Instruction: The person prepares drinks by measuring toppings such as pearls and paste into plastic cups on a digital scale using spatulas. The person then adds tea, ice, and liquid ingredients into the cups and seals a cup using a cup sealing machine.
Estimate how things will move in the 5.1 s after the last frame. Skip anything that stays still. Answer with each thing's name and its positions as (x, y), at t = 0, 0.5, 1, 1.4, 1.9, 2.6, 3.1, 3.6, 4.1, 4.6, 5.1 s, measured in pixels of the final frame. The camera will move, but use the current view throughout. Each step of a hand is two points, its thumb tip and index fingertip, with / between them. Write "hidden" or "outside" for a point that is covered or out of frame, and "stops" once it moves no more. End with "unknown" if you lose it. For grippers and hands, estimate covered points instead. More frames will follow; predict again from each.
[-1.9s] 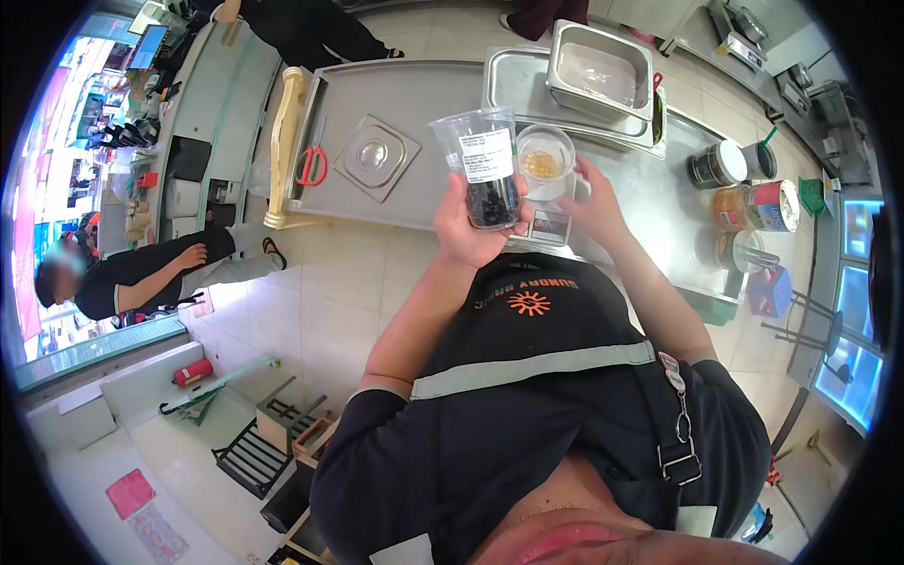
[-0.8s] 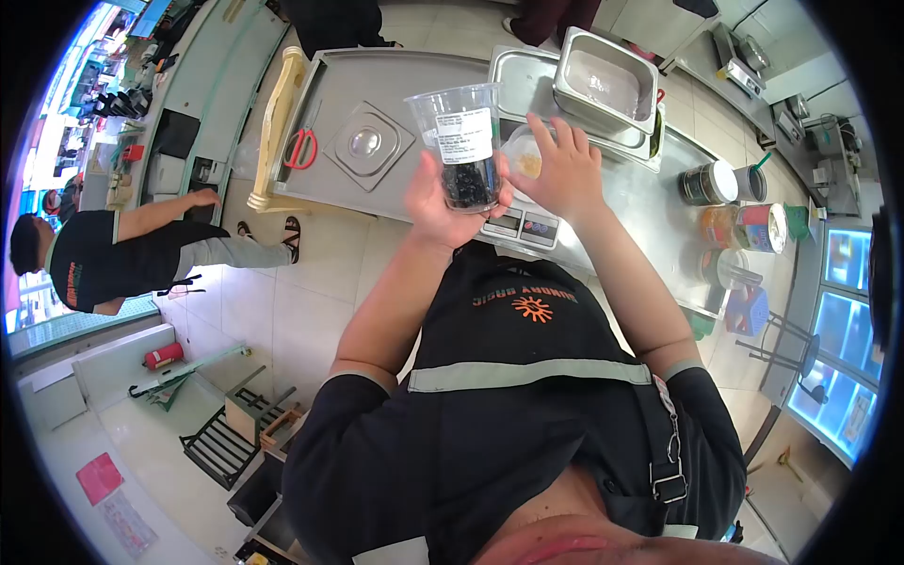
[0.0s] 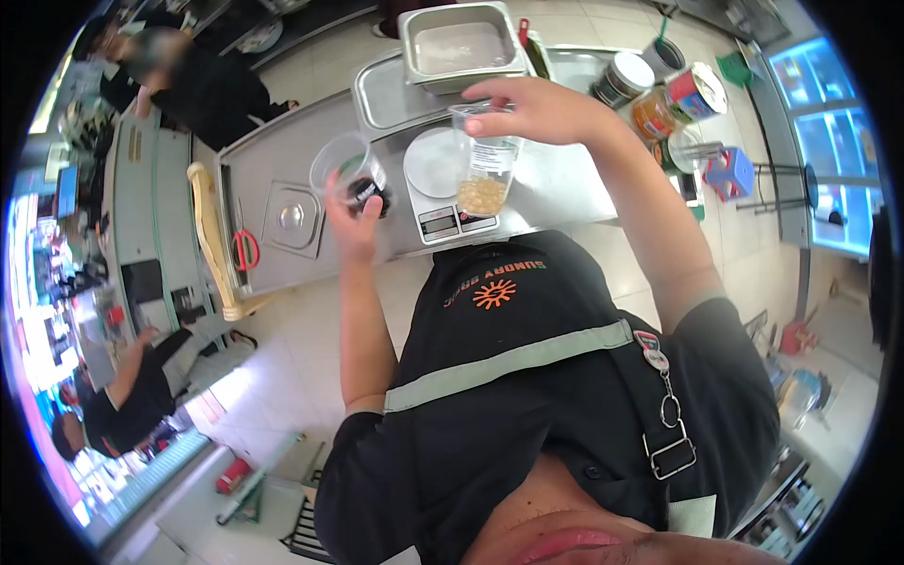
clear plastic cup with black pearls: (353, 178) (343, 206) stops
clear plastic cup with yellow pearls: (486, 160) (439, 166) (423, 161) stops
small steel pan of pale paste: (462, 47) (462, 47) (460, 42) (327, 46) (293, 133) (313, 133) stops
long steel pan lid: (417, 96) (417, 96) (417, 96) (417, 96) (436, 75) (406, 39) (256, 167) (168, 331) (163, 315) (189, 300) (192, 289)
red-handled metal scoop: (524, 32) (524, 32) (524, 32) (524, 32) (524, 32) (524, 32) (524, 32) (524, 32) (520, 44) (519, 75) (449, 69)
left hand: (368, 199)/(342, 170) (320, 247)/(294, 238) (425, 53)/(427, 55) (278, 89)/(284, 85) (261, 167)/(266, 163) (276, 165)/(283, 165) (250, 292)/(235, 250) (210, 422)/(200, 403) (216, 422)/(205, 403) (229, 403)/(220, 386) (226, 390)/(218, 375)
right hand: (471, 125)/(475, 89) (443, 193)/(418, 124) (481, 211)/(479, 136) (503, 196)/(498, 152) (448, 80)/(444, 75) outside (264, 151)/(253, 139) (481, 252)/(467, 218) (521, 22)/(533, 4) (527, 81)/(528, 78) (451, 71)/(445, 64)

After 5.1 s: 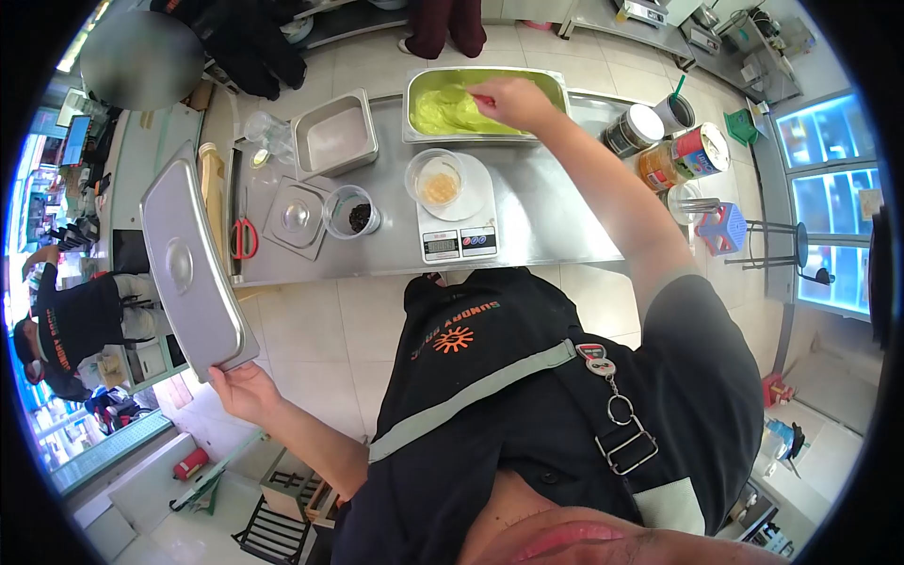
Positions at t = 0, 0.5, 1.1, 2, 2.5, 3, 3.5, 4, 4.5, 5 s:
long steel pan lid: (191, 266) (191, 271) (202, 268) (210, 255) (207, 250) (223, 329) (259, 413) (246, 392) (243, 388) (240, 384)
red-handled metal scoop: (479, 99) (470, 107) (470, 91) (477, 167) (470, 185) (488, 152) hidden hidden hidden hidden
left hand: (210, 374)/(205, 357) (211, 373)/(206, 358) (216, 374)/(209, 356) (220, 358)/(208, 338) (217, 358)/(210, 342) (271, 433)/(260, 416) (336, 497)/(318, 483) (316, 484)/(307, 472) unknown
right hand: (480, 101)/(475, 94) (475, 95)/(477, 105) (498, 72)/(494, 80) (505, 180)/(497, 167) (501, 218)/(490, 202) (508, 157)/(501, 157) (513, 134)/(505, 142) (547, 83)/(535, 88) unknown

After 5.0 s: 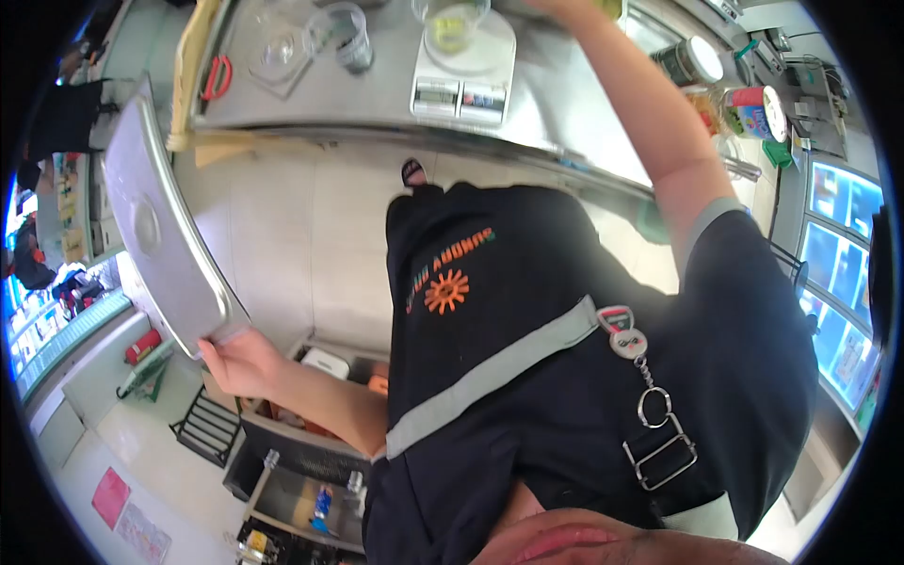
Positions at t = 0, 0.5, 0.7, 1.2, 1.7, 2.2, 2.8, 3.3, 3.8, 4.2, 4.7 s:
long steel pan lid: (154, 224) (153, 220) (150, 211) (148, 199) (149, 191) (148, 190) (150, 197) (148, 191) stops
red-handled metal scoop: hidden outside outside outside outside (503, 3) (496, 2) (503, 1) outside outside outside

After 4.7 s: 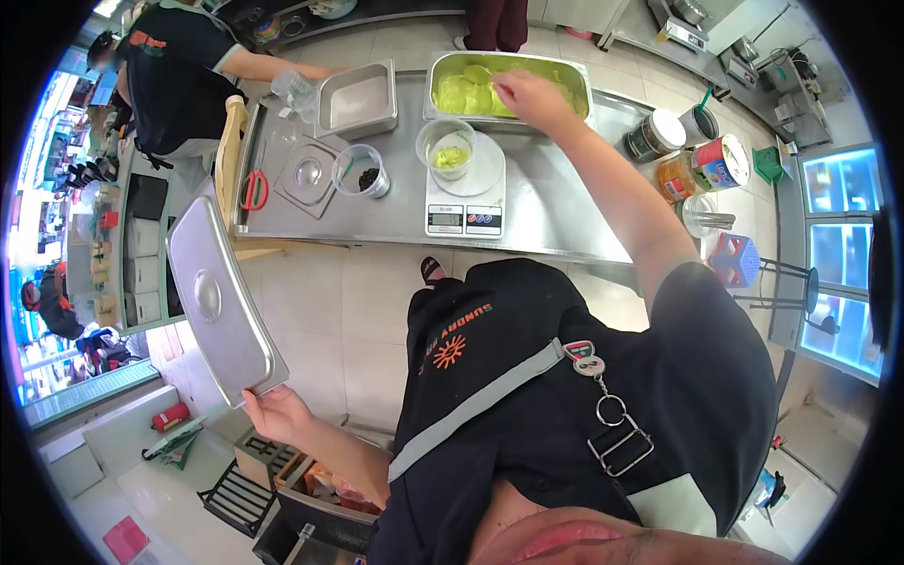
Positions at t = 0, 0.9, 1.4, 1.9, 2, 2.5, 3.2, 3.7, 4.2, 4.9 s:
clear plastic cup with yellow pearls: (448, 150) (448, 150) (448, 150) (448, 150) (448, 150) (448, 150) (448, 150) (448, 150) (448, 150) (468, 157)
long steel pan lid: (219, 297) (218, 295) (217, 290) (216, 290) (217, 290) (218, 290) (222, 264) (492, 11) (514, 76) (511, 76)
red-handled metal scoop: (492, 82) (507, 71) (479, 125) (477, 151) (480, 150) (526, 99) (585, 105) (585, 112) stops
left hand: (242, 394)/(233, 379) (244, 392)/(234, 377) (241, 387)/(232, 374) (242, 389)/(233, 377) (242, 389)/(233, 376) (241, 388)/(234, 372) (240, 380)/(228, 361) (362, 77)/(374, 56) (438, 98)/(449, 100) (379, 201)/(338, 167)
right hand: (500, 83)/(499, 77) (536, 58)/(530, 65) (516, 145)/(508, 130) (511, 179)/(497, 168) (508, 175)/(498, 164) (577, 101)/(563, 103) (582, 94)/(594, 90) outside (584, 77)/(588, 68) (481, 174)/(461, 123)

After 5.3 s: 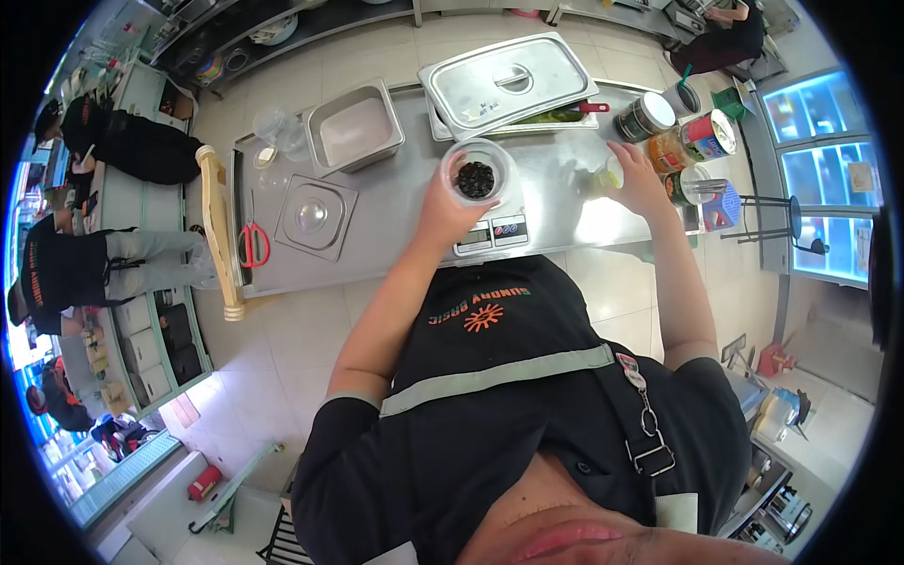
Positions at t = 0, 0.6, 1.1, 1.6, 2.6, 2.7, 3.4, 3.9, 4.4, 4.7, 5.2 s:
clear plastic cup with black pearls: (476, 174) (503, 187) stops
left hand: (494, 203)/(454, 153) (366, 213)/(344, 200) (351, 174)/(349, 153) (835, 424)/(839, 426) (785, 231)/(781, 227) (778, 222)/(774, 218) (760, 123)/(754, 120) (789, 100)/(785, 97) (820, 161)/(819, 164) (842, 201)/(844, 206) (844, 227)/(851, 236)
right hand: (609, 192)/(610, 147) (582, 254)/(563, 231) (557, 300)/(558, 297) (667, 359)/(663, 355) (729, 375)/(725, 377) (736, 356)/(731, 359) (813, 199)/(809, 200) (849, 207)/(849, 210) (848, 209)/(848, 211) (844, 215)/(845, 217) (831, 221)/(829, 223)

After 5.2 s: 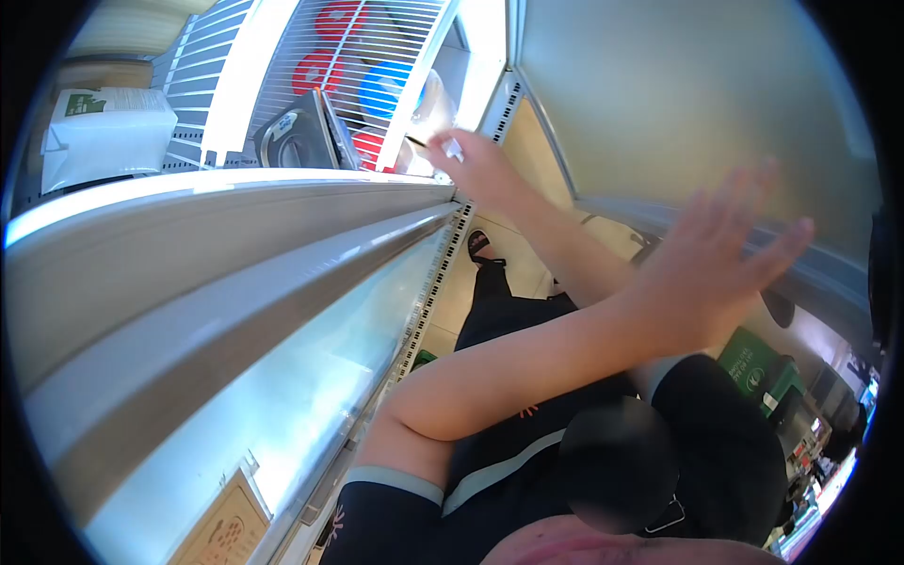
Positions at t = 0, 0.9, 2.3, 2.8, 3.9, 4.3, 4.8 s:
glass fridge door: (678, 120) (639, 47) (639, 47) hidden hidden hidden hidden
orange spatula: hidden (317, 91) (510, 114) (458, 440) (784, 436) (832, 380) (856, 351)
left hand: (741, 289)/(797, 215) (447, 171)/(398, 107) (551, 142)/(572, 137) (539, 486)/(536, 475) (742, 390)/(741, 375) (801, 284)/(795, 275) (857, 290)/(856, 286)
right hand: (432, 163)/(432, 147) (316, 94)/(312, 88) (603, 148)/(603, 146) (575, 318)/(586, 238) (775, 444)/(775, 437) (826, 389)/(826, 381) (854, 353)/(854, 347)

